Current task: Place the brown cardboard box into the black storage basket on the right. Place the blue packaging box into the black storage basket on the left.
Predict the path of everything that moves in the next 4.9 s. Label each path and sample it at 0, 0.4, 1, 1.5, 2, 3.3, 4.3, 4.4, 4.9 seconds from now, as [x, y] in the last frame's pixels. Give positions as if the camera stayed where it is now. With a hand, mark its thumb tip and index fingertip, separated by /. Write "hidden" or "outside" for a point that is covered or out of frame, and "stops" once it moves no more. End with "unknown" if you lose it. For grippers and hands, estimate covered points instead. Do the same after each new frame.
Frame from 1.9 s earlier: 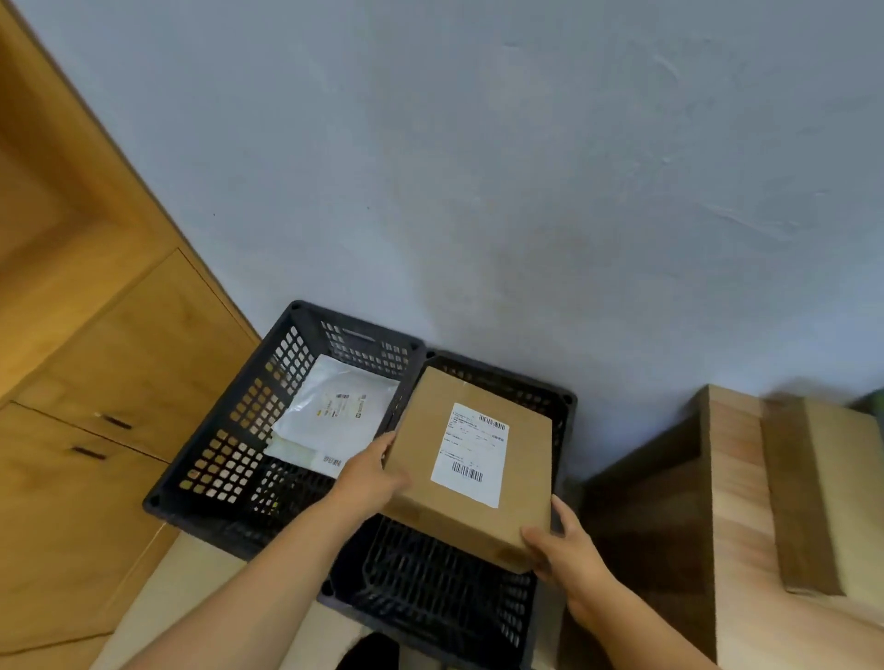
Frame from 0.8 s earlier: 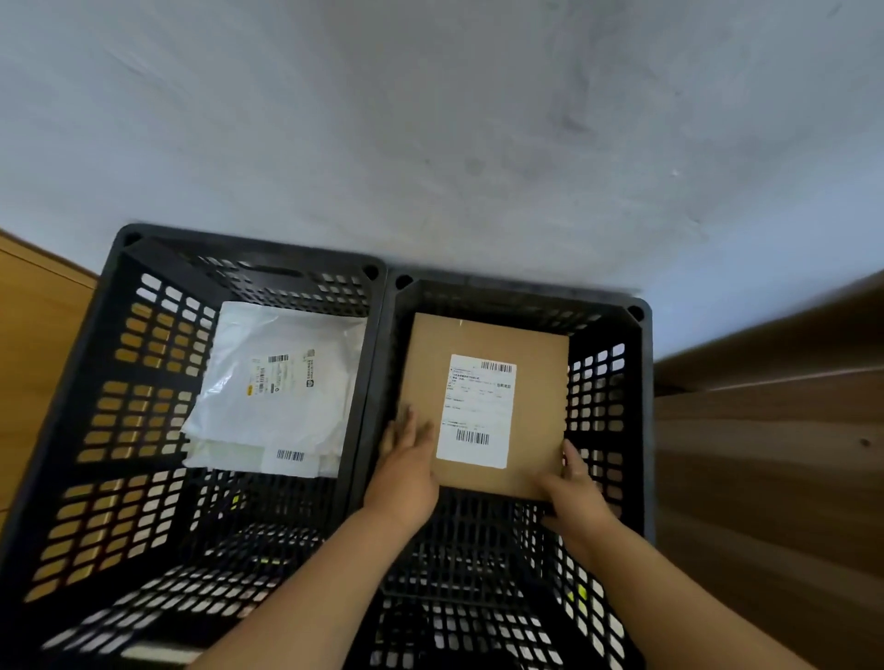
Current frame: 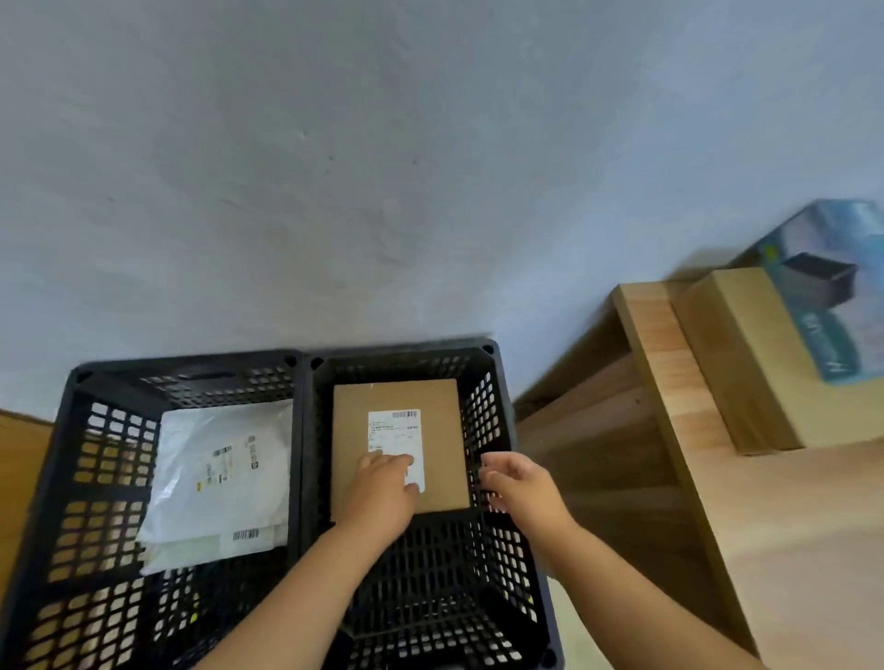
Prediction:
blue USB charger packaging box: [833, 287] [833, 287] [833, 287] [833, 287] [830, 292] outside outside outside outside
left hand: [413, 472]/[411, 444] [566, 498]/[555, 464] outside/[883, 515] outside outside/[853, 362] unknown
right hand: [487, 476]/[480, 460] [671, 512]/[659, 491] outside outside outside outside unknown

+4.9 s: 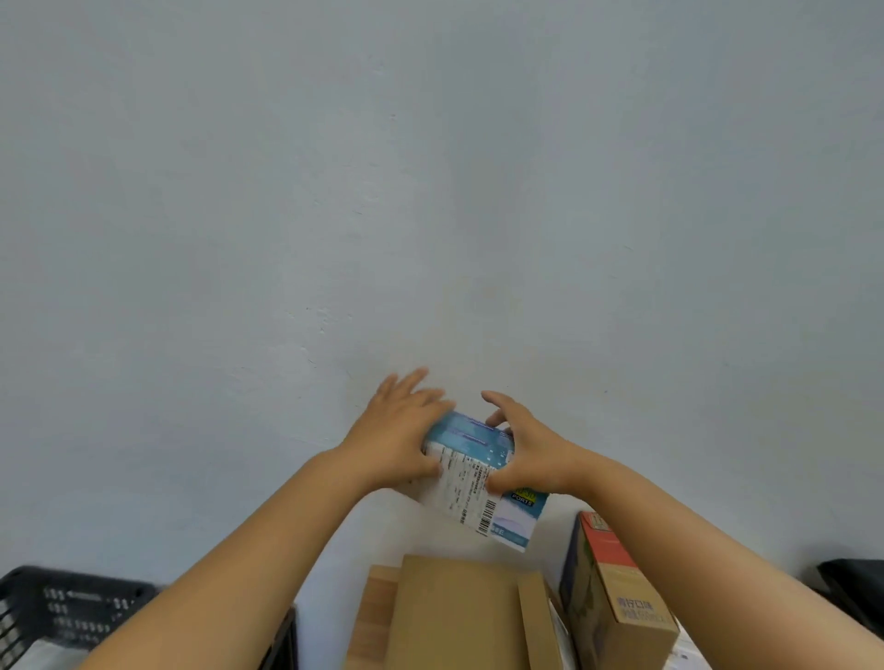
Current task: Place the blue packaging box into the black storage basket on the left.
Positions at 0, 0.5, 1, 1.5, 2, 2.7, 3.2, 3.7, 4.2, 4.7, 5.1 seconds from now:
blue USB charger packaging box: [477, 477] [451, 447] [374, 449] [132, 526] outside outside outside outside outside stops
left hand: [444, 457]/[455, 389] [449, 456]/[416, 407] [366, 463]/[353, 453] [6, 580]/[23, 554] outside outside outside outside outside outside outside
right hand: [483, 484]/[476, 395] [503, 437]/[535, 362] [418, 495]/[423, 446] [96, 603]/[119, 536] outside outside outside outside outside outside outside

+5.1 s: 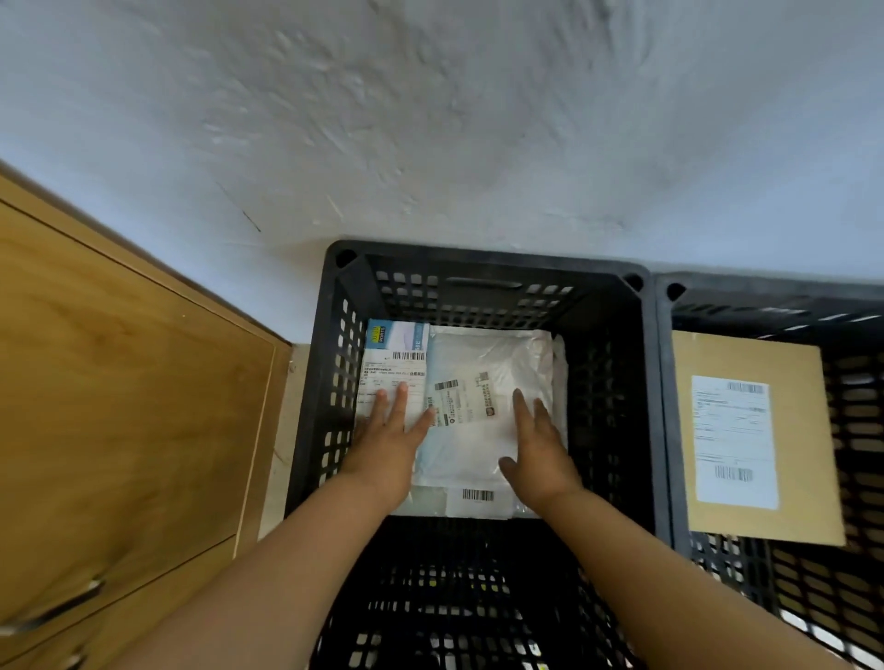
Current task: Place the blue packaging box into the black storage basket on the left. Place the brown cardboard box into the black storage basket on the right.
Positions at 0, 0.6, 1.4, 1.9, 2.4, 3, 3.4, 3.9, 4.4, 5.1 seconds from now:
blue USB charger packaging box: [391, 384] [401, 358] stops
left hand: [393, 463]/[431, 397] [597, 552]/[608, 450] unknown
right hand: [505, 454]/[519, 385] [731, 584]/[757, 465] unknown

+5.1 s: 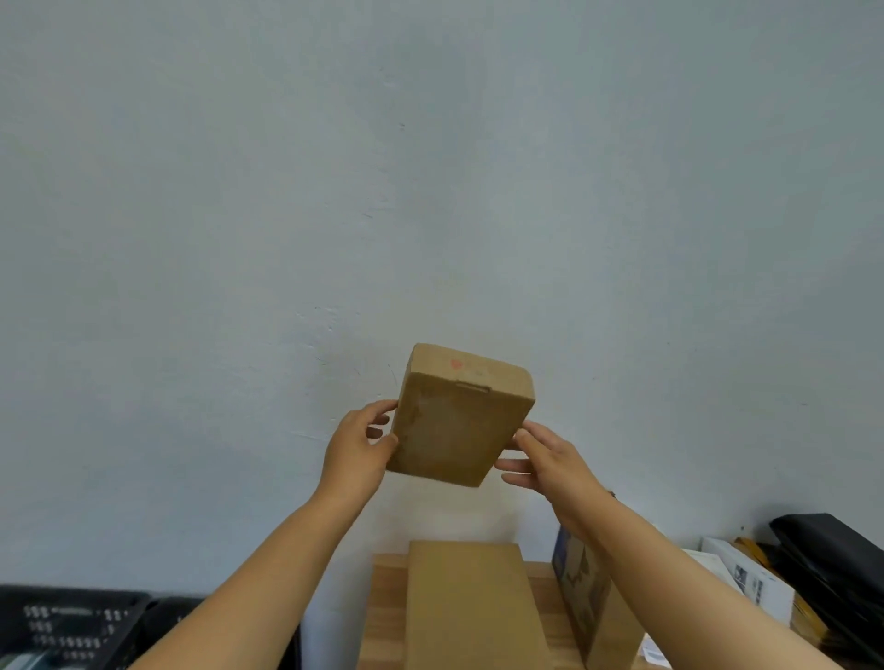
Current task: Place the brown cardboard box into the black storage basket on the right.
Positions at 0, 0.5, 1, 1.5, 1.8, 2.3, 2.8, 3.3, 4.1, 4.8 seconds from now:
small flat brown cardboard box with red mark: [459, 414] [457, 417] [456, 421] [471, 460] [468, 403] [473, 404] [368, 500] [144, 599] outside outside
left hand: [390, 429]/[400, 398] [405, 427]/[405, 410] [410, 423]/[379, 349] [441, 430]/[447, 408] [424, 404]/[426, 390] [433, 418]/[435, 403] [306, 533]/[312, 508] outside outside outside
right hand: [516, 427]/[496, 420] [511, 418]/[498, 413] [503, 428]/[517, 396] [502, 414]/[494, 360] [520, 406]/[558, 364] [514, 450]/[518, 420] [409, 554]/[408, 519] [167, 668]/[190, 617] outside outside/[151, 650]

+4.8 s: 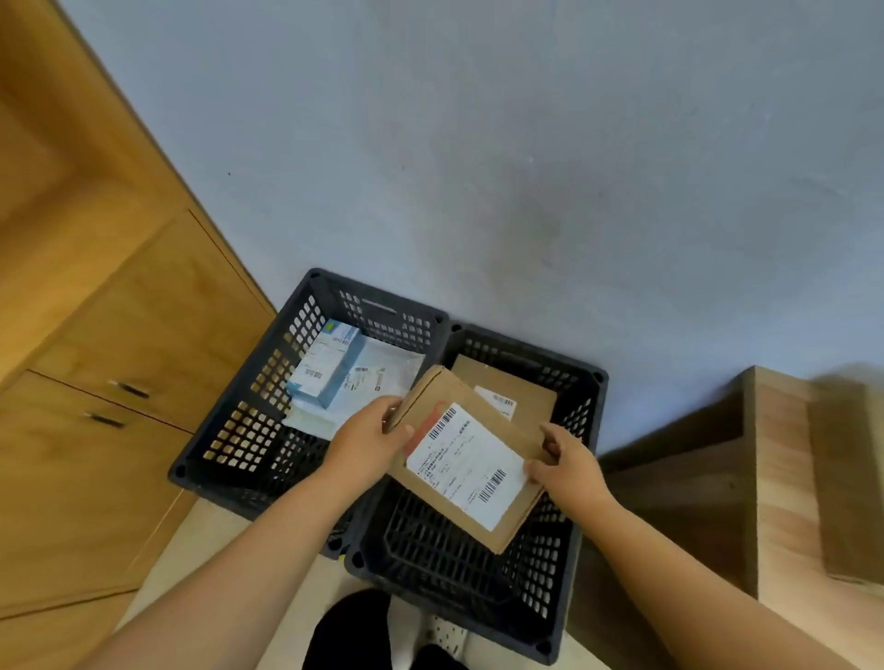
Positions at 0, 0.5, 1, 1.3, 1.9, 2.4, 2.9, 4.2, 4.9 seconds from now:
small flat brown cardboard box with red mark: [466, 459] [476, 511] [455, 523] [451, 515] [450, 510] [464, 518] stops
left hand: [411, 421]/[406, 396] [422, 486]/[418, 476] [427, 527]/[431, 487] [425, 521]/[427, 482] [426, 518]/[435, 488] [457, 491]/[466, 477] [599, 514]/[611, 496] outside outside
right hand: [527, 465]/[537, 424] [517, 549]/[537, 534] [480, 561]/[489, 543] [470, 550]/[483, 532] [476, 547]/[481, 528] [511, 523]/[512, 508] [665, 596]/[660, 567] outside outside

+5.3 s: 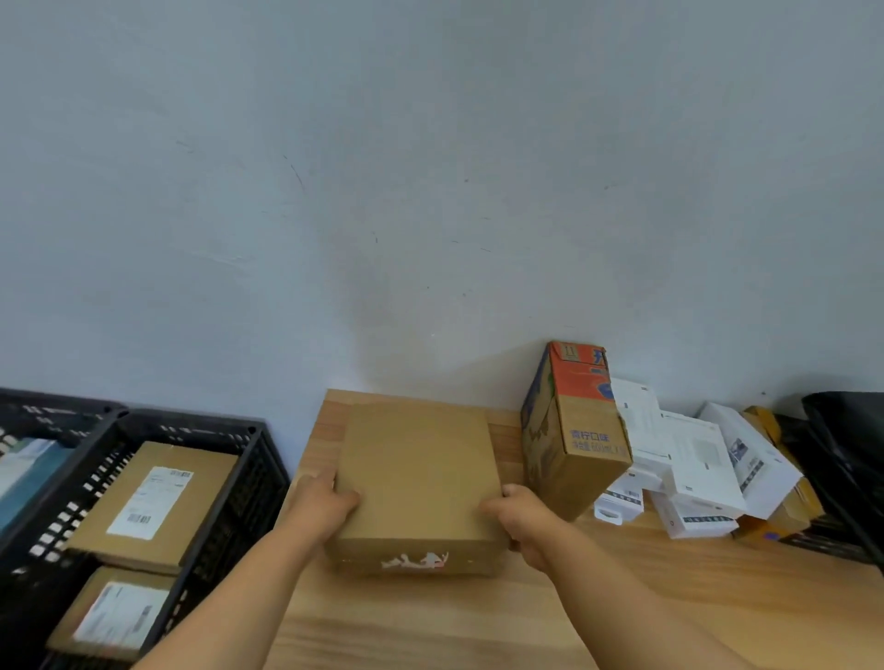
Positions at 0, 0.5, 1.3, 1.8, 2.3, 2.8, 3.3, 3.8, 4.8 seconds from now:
large brown cardboard box with torn white patch: [417, 483] [426, 365] [499, 116] [528, 117] [499, 135] [525, 100] [527, 39] [513, 103] [542, 156]
left hand: [359, 489]/[346, 473] [347, 408]/[329, 371] [306, 105]/[303, 25] outside/[314, 35] [331, 70]/[339, 83] [339, 50]/outside [440, 111]/[362, 102] [383, 122]/[336, 91] [385, 203]/[375, 130]
right hand: [476, 507]/[477, 497] [517, 409]/[520, 391] [721, 99]/[670, 103] [757, 88]/[669, 106] [694, 137]/[644, 158] [648, 182]/[620, 164] [552, 173]/[531, 161] [659, 199]/[703, 170] [675, 302]/[709, 245]

